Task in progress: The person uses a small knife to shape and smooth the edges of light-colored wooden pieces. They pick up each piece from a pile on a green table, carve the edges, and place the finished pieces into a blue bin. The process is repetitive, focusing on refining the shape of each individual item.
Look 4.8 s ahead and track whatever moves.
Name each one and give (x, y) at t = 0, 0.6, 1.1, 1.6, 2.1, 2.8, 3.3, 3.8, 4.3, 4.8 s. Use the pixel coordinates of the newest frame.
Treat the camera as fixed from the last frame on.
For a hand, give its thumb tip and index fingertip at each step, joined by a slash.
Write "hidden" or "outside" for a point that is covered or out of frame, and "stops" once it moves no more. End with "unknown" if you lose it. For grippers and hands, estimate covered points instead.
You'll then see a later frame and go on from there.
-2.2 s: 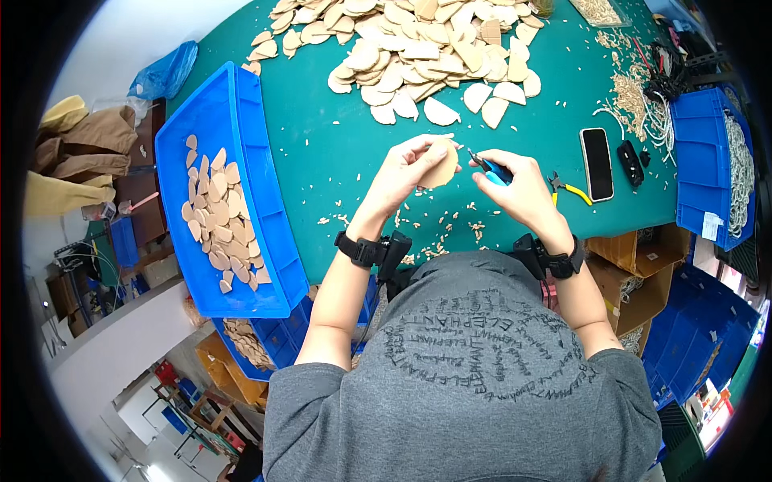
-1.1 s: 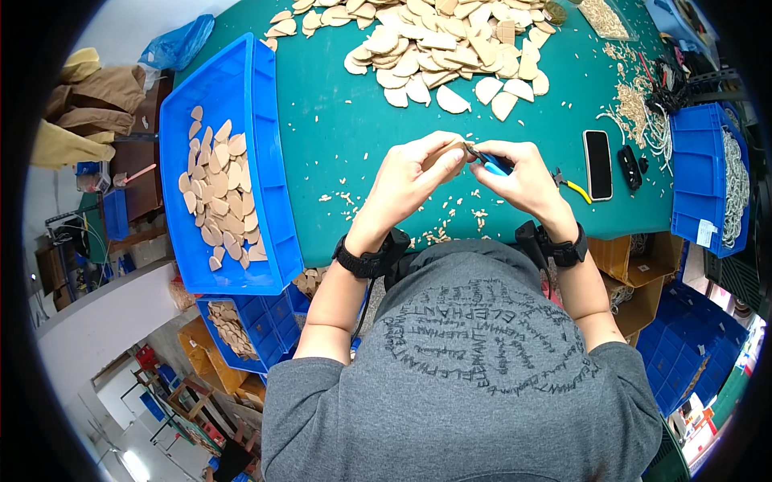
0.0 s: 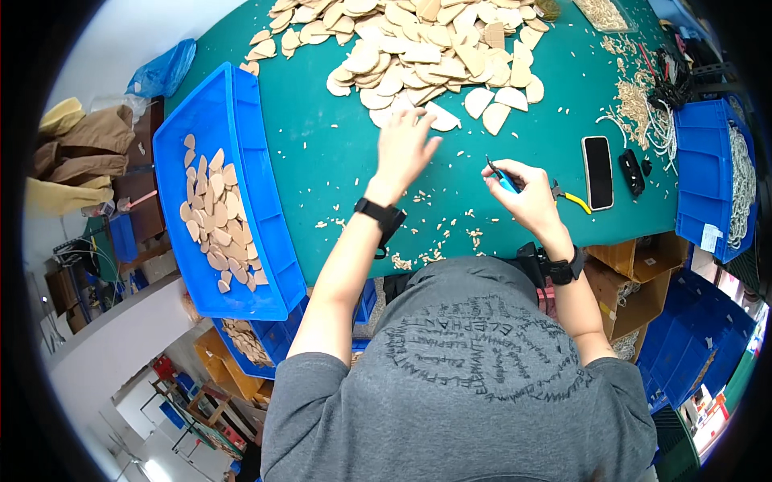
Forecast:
blue-handled cutters: (504, 178) (492, 175) (479, 187) (478, 189) (479, 180) (505, 179) (479, 184) (482, 188) (482, 187) (479, 180)
half-round wooden piece: (443, 118) (442, 155) (431, 187) (427, 189) (394, 194) hidden hidden hidden hidden hidden
half-round wooden piece: (402, 104) (402, 104) (402, 104) (402, 104) (402, 104) (401, 106) (429, 159) (432, 195) (430, 198) (336, 197)
left hand: (436, 137)/(433, 117) (456, 145)/(456, 135) (449, 184)/(446, 164) (446, 186)/(444, 164) (405, 190)/(402, 175) (411, 118)/(399, 95) (425, 148)/(420, 140) (433, 185)/(429, 163) (434, 188)/(431, 166) (326, 191)/(320, 176)
right hand: (489, 182)/(486, 172) (482, 182)/(483, 167) (466, 194)/(463, 177) (459, 194)/(457, 175) (462, 186)/(461, 177) (490, 180)/(490, 171) (466, 191)/(464, 175) (463, 192)/(461, 174) (466, 193)/(463, 178) (463, 187)/(461, 178)

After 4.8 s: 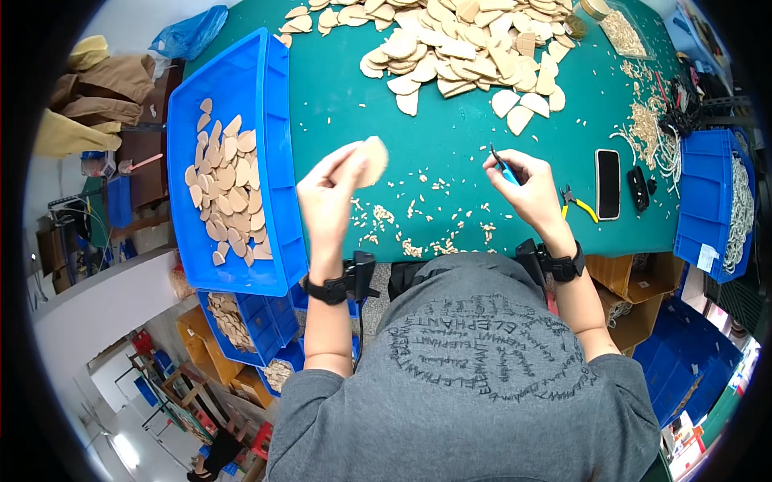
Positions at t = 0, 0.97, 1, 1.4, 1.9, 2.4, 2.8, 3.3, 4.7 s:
blue-handled cutters: (505, 170) (490, 163) (489, 162) (493, 170) (493, 171) (487, 167) (505, 168) stops
half-round wooden piece: (403, 84) (431, 136) (436, 141) (443, 164) (443, 169) (431, 168) hidden hidden hidden
half-round wooden piece: (408, 102) (408, 102) (408, 102) (408, 102) (408, 102) (408, 102) (408, 102) (435, 120) (457, 170)
left hand: (355, 158)/(350, 145) (437, 138)/(437, 125) (440, 142)/(440, 129) (452, 162)/(452, 147) (452, 168)/(450, 149) (438, 167)/(434, 150) (301, 139)/(281, 135) (437, 123)/(431, 118) (459, 172)/(458, 147)
right hand: (490, 174)/(488, 166) (479, 169)/(477, 154) (477, 169)/(475, 153) (479, 176)/(476, 158) (477, 174)/(474, 161) (474, 172)/(470, 164) (490, 170)/(489, 166) (491, 174)/(490, 166) (490, 174)/(484, 158)

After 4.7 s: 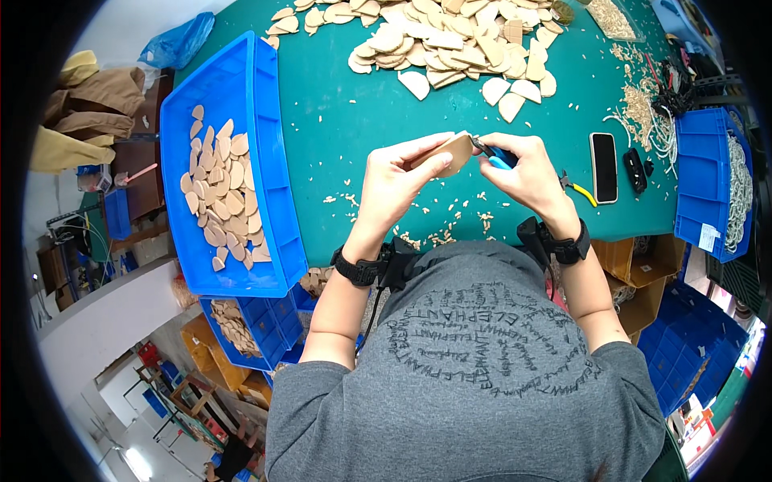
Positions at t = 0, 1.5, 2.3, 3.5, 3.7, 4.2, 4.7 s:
blue-handled cutters: (496, 157) (492, 152) (489, 143) (498, 158) (501, 159) (546, 87) (507, 37)
half-round wooden piece: (448, 154) (209, 190) hidden hidden hidden hidden hidden
half-round wooden piece: (414, 84) (414, 84) (440, 135) (381, 169) (243, 212) hidden hidden
heap of wooden pieces: (446, 37) (446, 37) (446, 37) (446, 37) (446, 37) (446, 37) (461, 49)
left hand: (452, 160)/(450, 135) (214, 177)/(219, 185) (445, 126)/(453, 122) (403, 158)/(396, 173) (248, 176)/(266, 199) (336, 67)/(317, 61) (432, 46)/(408, 31)
right hand: (484, 161)/(477, 145) (478, 156)/(474, 147) (479, 148)/(478, 131) (487, 164)/(480, 154) (488, 163)/(484, 155) (537, 87)/(538, 71) (507, 43)/(496, 23)

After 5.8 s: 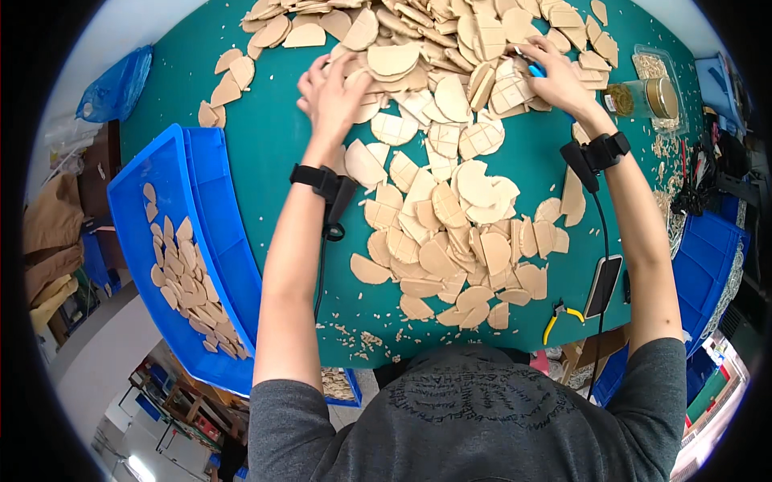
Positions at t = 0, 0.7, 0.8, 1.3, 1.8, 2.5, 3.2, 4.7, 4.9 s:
blue-handled cutters: (534, 69) (529, 269) (524, 295) (489, 377) (485, 386) (485, 372) (503, 359) (482, 390) (482, 389)
half-round wooden piece: hidden hidden (427, 282) (450, 384) (442, 406) (441, 401) hidden hidden hidden
half-round wooden piece: hidden hidden hidden hidden hidden hidden (421, 335) (436, 380) (436, 382)
left hand: (373, 79)/(350, 58) (440, 283)/(427, 265) (441, 283)/(434, 268) (457, 387)/(463, 360) (458, 412)/(459, 388) (454, 408)/(455, 384) (304, 325)/(290, 317) (448, 389)/(449, 374) (449, 392)/(450, 375)
right hand: (535, 77)/(514, 43) (515, 273)/(516, 240) (510, 298)/(507, 279) (475, 386)/(472, 369) (472, 396)/(469, 377) (471, 379)/(469, 370) (492, 356)/(488, 349) (461, 399)/(466, 376) (461, 395)/(464, 375)

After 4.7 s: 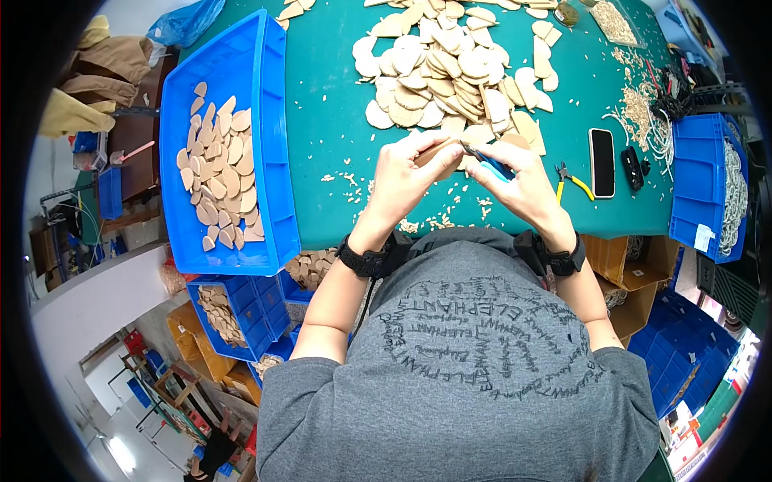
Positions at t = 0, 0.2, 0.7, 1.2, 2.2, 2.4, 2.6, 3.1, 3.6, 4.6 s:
blue-handled cutters: (491, 164) (491, 165) (502, 154) (510, 163) (494, 167) (494, 168) (497, 167) (502, 168) (529, 163) (475, 173)
half-round wooden piece: (442, 157) (441, 157) (344, 156) (306, 190) (306, 190) (306, 190) (306, 190) (306, 190) (306, 190) (280, 193)
half-round wooden piece: (420, 148) (420, 148) (420, 148) (418, 153) (444, 159) (446, 159) (447, 161) (453, 163) (404, 170) hidden
left hand: (453, 151)/(453, 141) (455, 152)/(454, 139) (343, 141)/(345, 133) (415, 164)/(424, 137) (453, 156)/(447, 131) (457, 157)/(450, 137) (461, 158)/(453, 138) (467, 162)/(458, 143) (404, 165)/(397, 155) (290, 183)/(273, 178)
right hand: (470, 171)/(471, 151) (470, 170)/(469, 148) (481, 158)/(484, 143) (490, 164)/(496, 151) (473, 172)/(474, 154) (474, 175)/(474, 147) (478, 173)/(476, 146) (483, 172)/(481, 160) (510, 164)/(510, 158) (456, 179)/(460, 164)

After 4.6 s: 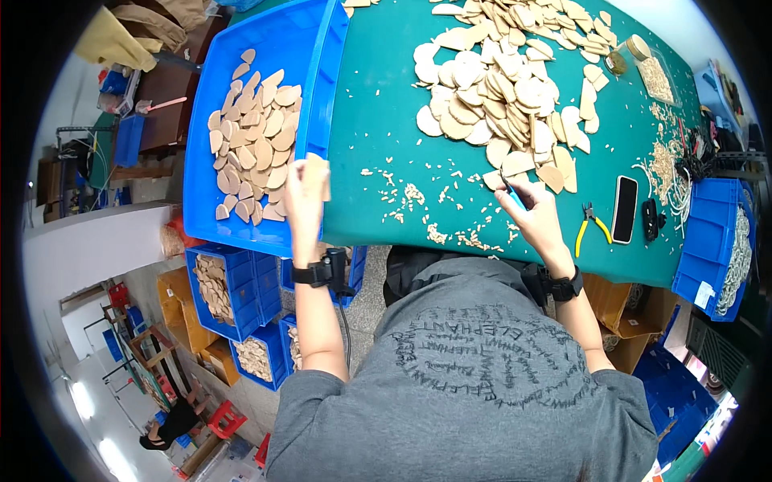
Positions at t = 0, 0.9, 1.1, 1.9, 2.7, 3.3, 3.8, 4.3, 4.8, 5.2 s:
blue-handled cutters: (515, 196) (518, 193) (511, 185) (510, 176) (530, 175) (521, 171) (513, 167) (512, 169) (541, 174) (541, 181)
half-round wooden piece: hidden (450, 151) (466, 159) (466, 159) hidden hidden hidden hidden hidden hidden
half-round wooden piece: hidden hidden hidden hidden (434, 122) (457, 136) (466, 155) (469, 156) hidden hidden
left hand: (326, 170)/(309, 161) (447, 131)/(458, 146) (472, 157)/(469, 131) (474, 160)/(468, 141) (412, 92)/(398, 89) (462, 130)/(461, 126) (479, 151)/(474, 144) (481, 155)/(476, 144) (325, 118)/(309, 108) (467, 108)/(448, 98)
right hand: (497, 198)/(501, 185) (500, 193)/(501, 182) (493, 187)/(496, 173) (488, 175)/(494, 165) (517, 170)/(517, 168) (503, 168)/(506, 163) (490, 170)/(496, 156) (495, 171)/(498, 161) (522, 170)/(523, 163) (525, 176)/(527, 170)

